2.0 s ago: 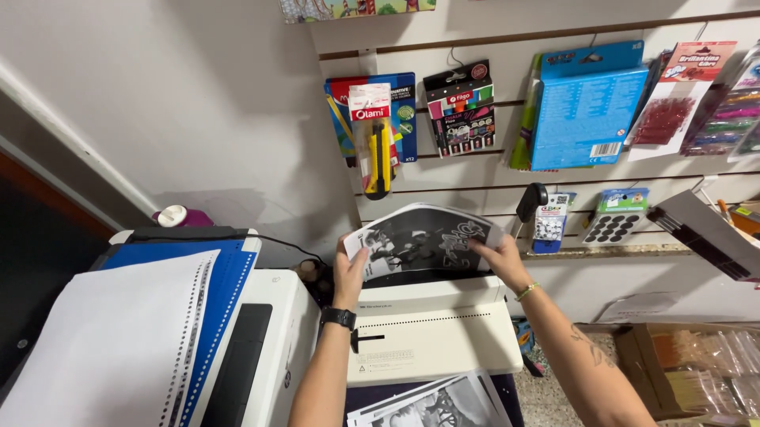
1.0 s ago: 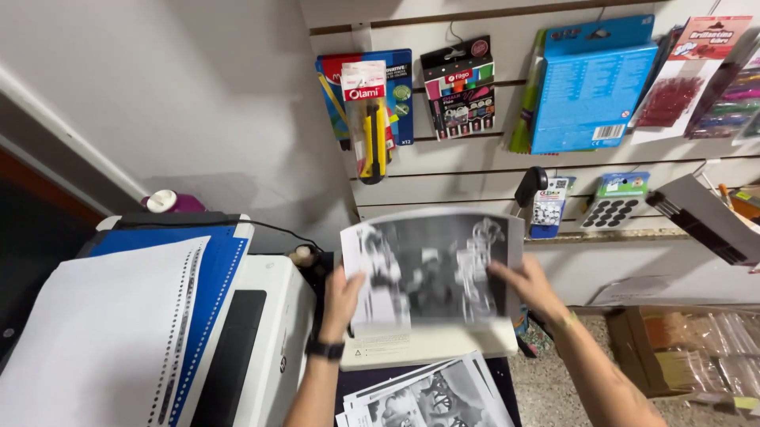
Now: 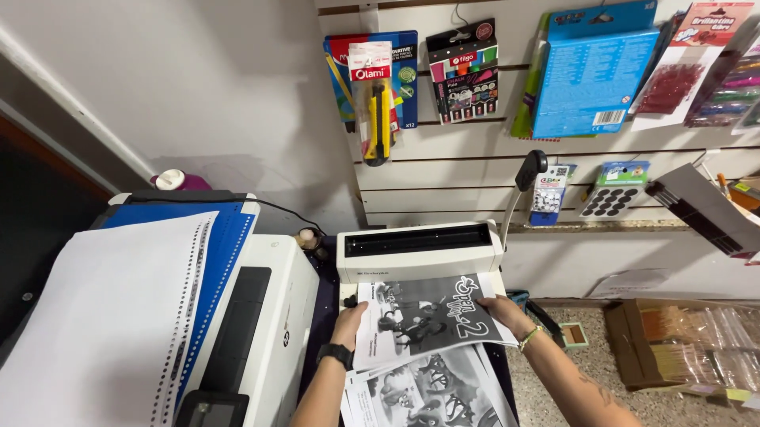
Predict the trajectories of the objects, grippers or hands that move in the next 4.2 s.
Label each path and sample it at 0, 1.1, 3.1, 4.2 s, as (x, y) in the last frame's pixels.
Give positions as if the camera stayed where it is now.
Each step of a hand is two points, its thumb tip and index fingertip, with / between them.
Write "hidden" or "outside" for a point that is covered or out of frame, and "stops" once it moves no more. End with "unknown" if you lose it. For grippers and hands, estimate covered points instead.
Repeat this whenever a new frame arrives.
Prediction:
printed sheets with 'Open Day 2' cover: (427, 318) (443, 336) (422, 335) (433, 322)
left hand: (367, 303)/(367, 309) (377, 338)/(383, 333) (377, 351)/(380, 351) (374, 314)/(374, 320)
right hand: (476, 302)/(473, 301) (506, 320)/(504, 313) (503, 335)/(510, 339) (487, 313)/(482, 294)

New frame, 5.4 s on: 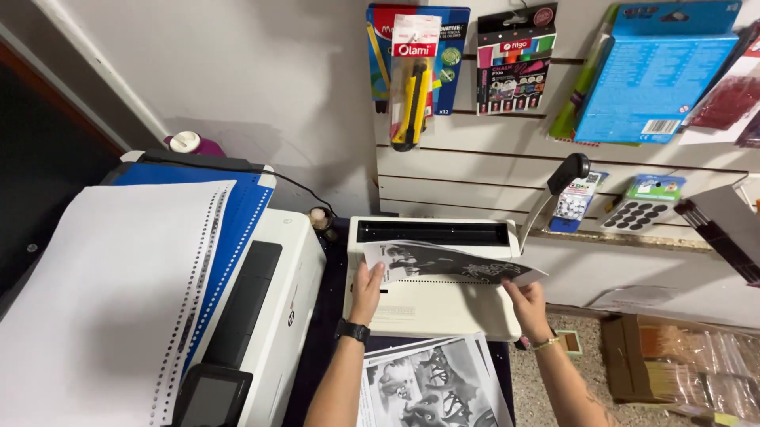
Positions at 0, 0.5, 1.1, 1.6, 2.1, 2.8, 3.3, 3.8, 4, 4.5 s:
printed sheets with 'Open Day 2' cover: (449, 264) (442, 257) (440, 324) (435, 299) (433, 308) (428, 310) (426, 310) (432, 307) stops
white binding punch machine with lever: (433, 285) (433, 285) (433, 285) (433, 285) (433, 285) (433, 285) (433, 285) (433, 285) (427, 250) (424, 250)
left hand: (382, 262)/(385, 253) (379, 269)/(379, 275) (370, 319)/(381, 319) (372, 290)/(373, 296) (365, 312)/(365, 317) (394, 351)/(394, 319) (388, 354)/(393, 321) (418, 266)/(417, 221) (426, 259)/(415, 212) (427, 261)/(417, 214)
right hand: (504, 280)/(502, 277) (503, 276)/(499, 278) (499, 333)/(500, 297) (487, 302)/(486, 281) (488, 299)/(495, 277) (471, 345)/(474, 302) (479, 364)/(473, 315) (535, 174)/(536, 151) (567, 173)/(573, 177) (568, 258)/(575, 265)

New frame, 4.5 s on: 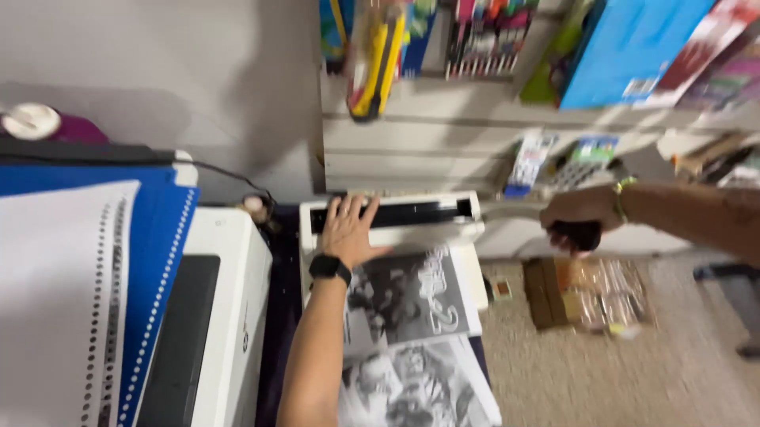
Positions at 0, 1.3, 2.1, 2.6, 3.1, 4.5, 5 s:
printed sheets with 'Open Day 2' cover: (406, 299) (406, 299) (406, 299) (404, 307) (415, 305) outside outside
printed sheets with jungle illustration: (413, 387) (413, 387) (413, 387) (413, 387) (413, 387) (432, 379) (422, 334)
white binding punch machine with lever: (394, 242) (404, 247) (408, 243) (404, 258) stops
left hand: (394, 251)/(377, 198) (388, 252)/(374, 197) (386, 256)/(376, 200) (411, 348)/(426, 296) (396, 327)/(402, 325) (350, 415)/outside (347, 362)/(337, 344)
right hand: (543, 233)/(552, 240) (530, 356)/(541, 335) (540, 133)/(529, 164) (550, 210)/(562, 180) (579, 323)/(585, 312) (487, 378)/(492, 379) (480, 341)/(477, 327)

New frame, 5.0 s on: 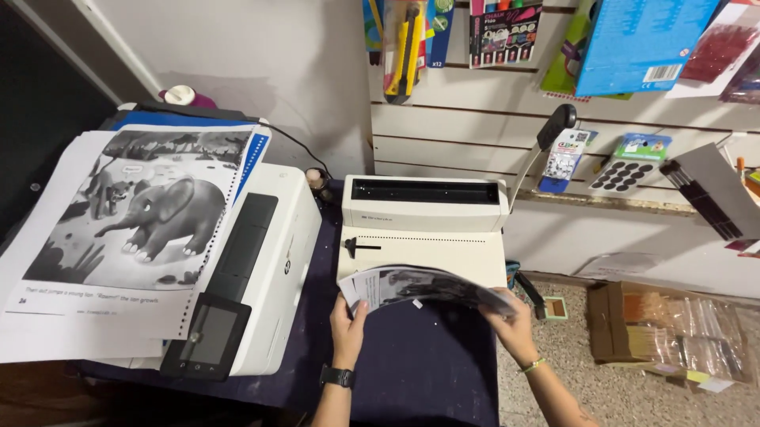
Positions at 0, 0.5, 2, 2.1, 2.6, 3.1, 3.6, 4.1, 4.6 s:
printed sheets with jungle illustration: (427, 288) (428, 285) (449, 242) (442, 238) (440, 281) (429, 275) (423, 276) (419, 269) (420, 268)
left hand: (364, 302)/(358, 287) (362, 292)/(362, 283) (365, 238)/(371, 238) (366, 234)/(371, 236) (374, 282)/(361, 250) (363, 271)/(366, 256) (359, 273)/(348, 256) (349, 277)/(342, 271) (367, 307)/(369, 290)
right hand: (480, 305)/(481, 293) (483, 295)/(483, 281) (513, 252)/(513, 246) (503, 251)/(503, 245) (495, 284)/(529, 242) (476, 275)/(479, 257) (472, 269)/(484, 245) (482, 275)/(485, 261) (470, 307)/(466, 280)

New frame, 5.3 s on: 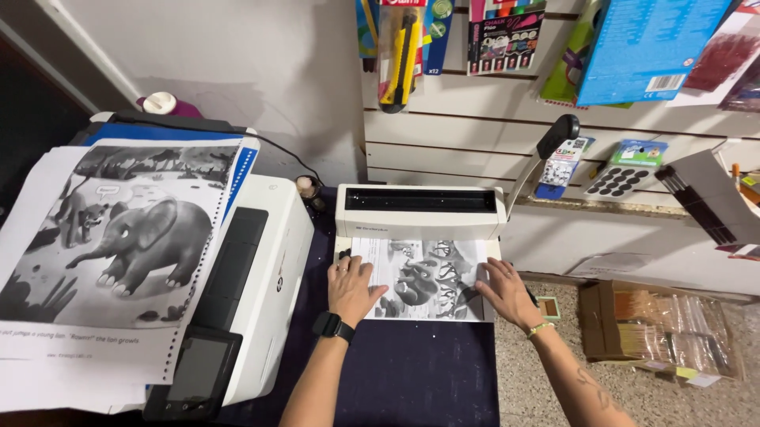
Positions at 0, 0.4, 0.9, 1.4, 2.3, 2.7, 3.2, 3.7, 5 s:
printed sheets with jungle illustration: (420, 279) (418, 278) (426, 277) (426, 277) (426, 277) (426, 277) (426, 277) (415, 279) (83, 239)
left hand: (386, 287)/(369, 267) (404, 330)/(413, 291) (416, 249)/(419, 200) (424, 228)/(416, 181) (419, 234)/(414, 181) (416, 232)/(414, 181) (420, 228)/(413, 182) (420, 338)/(432, 286) outside
right hand: (474, 286)/(481, 266) (472, 281)/(478, 263) (536, 137)/(537, 113) (548, 224)/(560, 231) (510, 312)/(527, 288) (551, 298)/(552, 274) (550, 104)/(543, 120) (542, 287)/(547, 273) (508, 331)/(512, 322)

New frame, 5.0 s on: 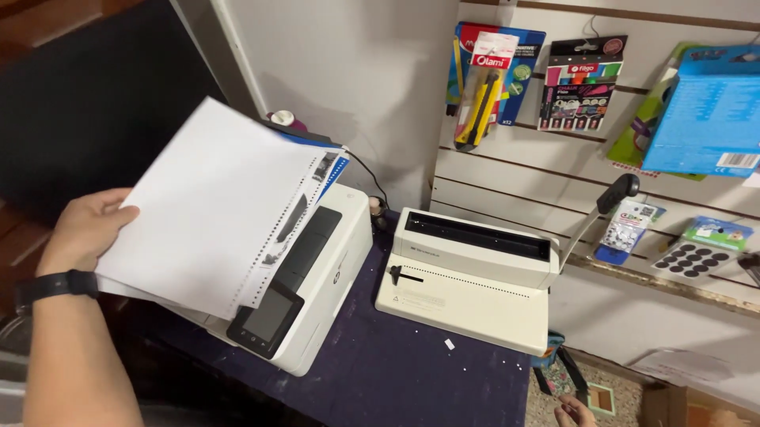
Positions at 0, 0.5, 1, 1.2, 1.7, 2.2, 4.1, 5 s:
printed sheets with jungle illustration: (214, 208) (240, 208) (240, 208) (240, 208) (240, 208) (240, 208) (240, 208) (369, 322)
white binding punch machine with lever: (469, 275) (469, 275) (463, 284) (475, 294) outside outside hidden hidden
left hand: (136, 211)/(142, 193) (473, 291)/(483, 237) (474, 272)/(504, 223) (492, 285)/(526, 236) outside outside outside (337, 320)/(320, 317)
right hand: (554, 399)/(560, 391) (586, 319)/(577, 322) (540, 309)/(543, 316) (558, 328)/(560, 330) outside outside outside (408, 335)/(414, 324)

